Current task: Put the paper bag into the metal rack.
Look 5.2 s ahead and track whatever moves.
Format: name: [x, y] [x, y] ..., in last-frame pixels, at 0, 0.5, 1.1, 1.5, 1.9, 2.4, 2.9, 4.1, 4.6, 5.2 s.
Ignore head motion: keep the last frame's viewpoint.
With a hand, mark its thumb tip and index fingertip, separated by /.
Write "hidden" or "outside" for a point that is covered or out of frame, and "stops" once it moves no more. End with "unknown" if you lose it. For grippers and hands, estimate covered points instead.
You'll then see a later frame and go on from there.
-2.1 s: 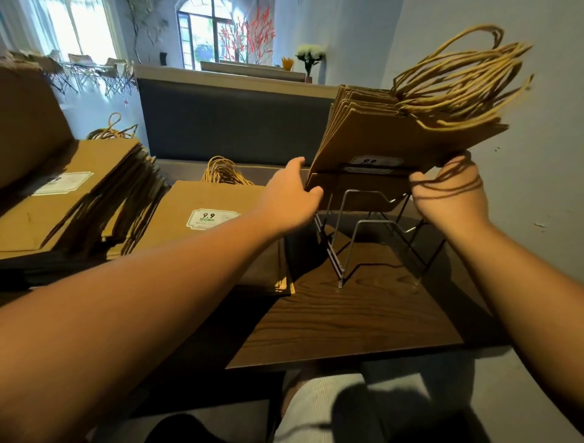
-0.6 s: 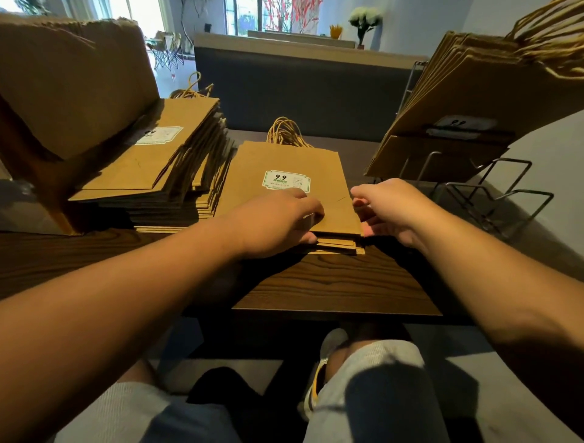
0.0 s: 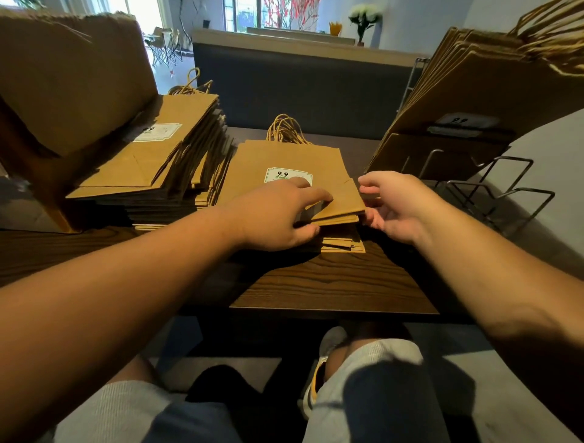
bunch of brown paper bags: [288, 178] [301, 158] [322, 98] [320, 71] [412, 95] [572, 136] [563, 6] [550, 7] [548, 8] [495, 7]
left hand: [321, 223]/[337, 188] [311, 187]/[313, 156] [275, 156]/[248, 133] [272, 168]/[253, 136] unknown
right hand: [356, 183]/[353, 190] [353, 172]/[346, 160] [355, 180]/[363, 154] [357, 167]/[368, 145] unknown

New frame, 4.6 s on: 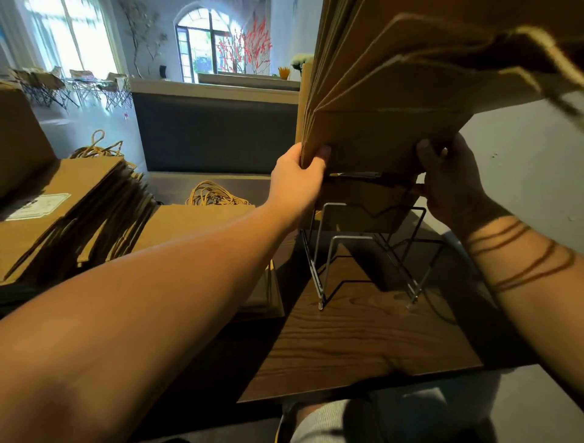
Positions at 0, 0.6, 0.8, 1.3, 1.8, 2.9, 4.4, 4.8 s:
bunch of brown paper bags: [411, 78] [370, 75] [369, 75] [371, 103] [366, 138] [363, 138] [343, 163] [343, 163]
left hand: [324, 147]/[327, 148] [303, 151]/[307, 149] [304, 155]/[307, 153] [302, 176]/[301, 188] [298, 194]/[287, 206] [297, 193]/[286, 201] [217, 318]/[212, 282] [215, 313]/[208, 282]
right hand: [420, 144]/[424, 126] [400, 142]/[409, 140] [399, 141]/[408, 151] [399, 172]/[397, 186] [413, 168]/[409, 175] [408, 168]/[409, 176] [240, 257]/[242, 251] [254, 251]/[249, 254]

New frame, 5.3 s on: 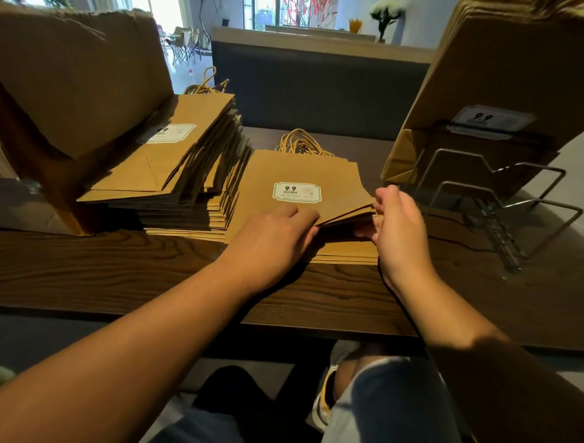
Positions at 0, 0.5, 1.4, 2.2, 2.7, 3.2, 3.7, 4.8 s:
bunch of brown paper bags: [298, 191] [305, 184] [329, 132] outside outside [566, 16] [516, 12] outside
left hand: [316, 227]/[316, 217] [317, 223]/[317, 208] [284, 192]/[264, 168] [418, 54]/[400, 29] [511, 66]/[479, 48] [494, 60]/[470, 80] [458, 87]/[430, 86] [443, 101]/[430, 80]
right hand: [388, 183]/[370, 190] [364, 204]/[351, 191] [365, 187]/[383, 172] [564, 55]/outside outside outside outside [573, 83]/outside

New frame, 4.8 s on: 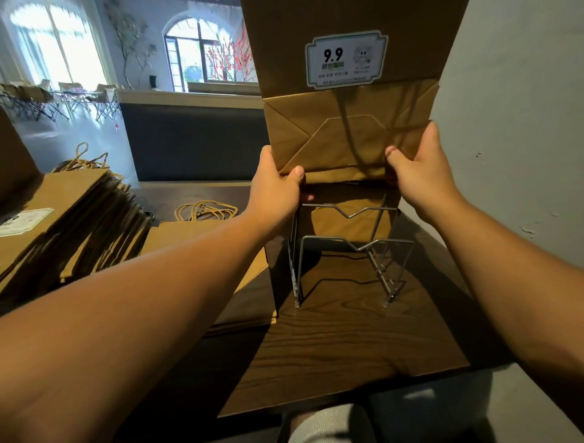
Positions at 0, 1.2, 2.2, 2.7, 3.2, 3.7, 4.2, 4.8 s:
bunch of brown paper bags: [347, 64] [368, 90] [352, 137] [346, 142] [343, 149] [365, 146] [375, 136] [374, 139]
brown paper bag: hidden hidden [268, 93] [265, 86] [256, 101] [270, 98] [280, 100] [282, 104]
left hand: [298, 163]/[285, 145] [298, 165]/[291, 182] [280, 208]/[270, 211] [261, 171]/[266, 179] [265, 193]/[269, 192] [259, 185]/[261, 176] [262, 190]/[269, 188] [266, 189]/[284, 198]
right hand: [389, 142]/[416, 121] [395, 171]/[412, 162] [386, 194]/[393, 190] [399, 171]/[402, 164] [401, 180]/[397, 176] [413, 177]/[410, 166] [421, 177]/[416, 170] [418, 183]/[411, 174]

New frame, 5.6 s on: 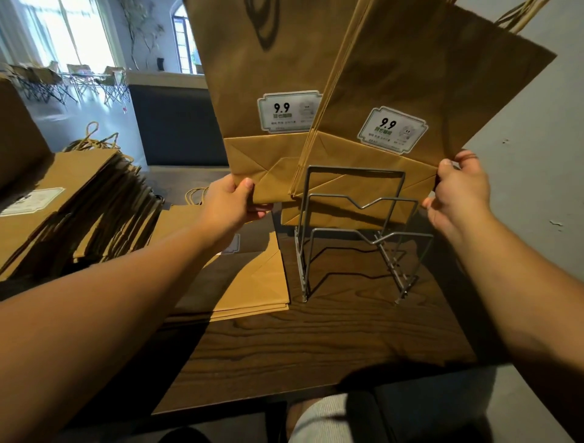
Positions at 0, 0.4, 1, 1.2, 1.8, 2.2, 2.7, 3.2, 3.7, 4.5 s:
bunch of brown paper bags: [411, 105] [415, 105] [424, 103] [419, 105] [367, 137] stops
brown paper bag: [285, 82] [250, 86] [285, 100] [302, 108] [337, 39] [330, 39] [330, 39] [330, 39] hidden hidden
bunch of brown paper bags: [228, 251] [228, 251] [228, 251] [228, 251] [228, 251] [228, 251] [228, 251] [228, 251] [228, 251] [141, 276]
left hand: [247, 177]/[259, 180] [197, 167]/[212, 172] [253, 195]/[263, 204] [278, 195]/[284, 204] [293, 207]/[287, 183] [281, 212]/[274, 180] [250, 318]/[249, 269] [244, 308]/[261, 281] [243, 316]/[261, 266] [220, 291]/[229, 253]
right hand: [443, 165]/[446, 152] [445, 164]/[436, 155] [442, 173]/[440, 160] [440, 174]/[447, 158] [418, 171]/[420, 170] [414, 164]/[438, 149] [345, 190]/[357, 164] [258, 294]/[255, 275] [257, 255]/[261, 239] [244, 230]/[244, 235]

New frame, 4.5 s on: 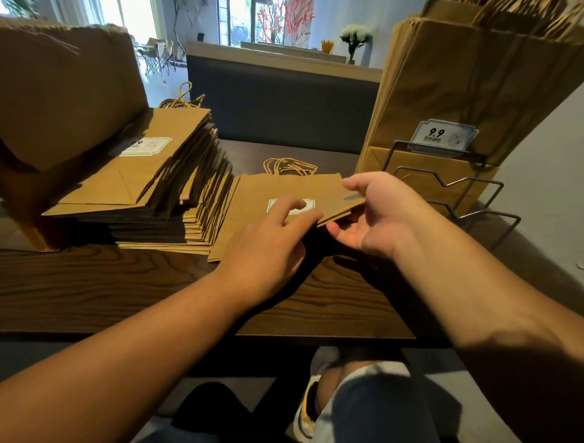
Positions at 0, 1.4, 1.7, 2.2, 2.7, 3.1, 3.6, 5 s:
bunch of brown paper bags: [287, 208] [312, 99] [414, 36] [538, 18] [504, 42] [495, 31] [491, 25] [486, 46]
left hand: [311, 244]/[320, 211] [256, 179]/[248, 147] [325, 123]/[315, 89] [432, 90]/[428, 80] [416, 90]/[409, 84] [406, 129]/[396, 85] [390, 123]/[386, 75] [375, 117]/[375, 121]
right hand: [338, 192]/[331, 198] [370, 191]/[389, 160] [443, 138]/[467, 95] [539, 100]/[564, 83] [515, 116]/[525, 105] [514, 106]/[531, 95] [508, 101]/[519, 95] [488, 129]/[496, 143]

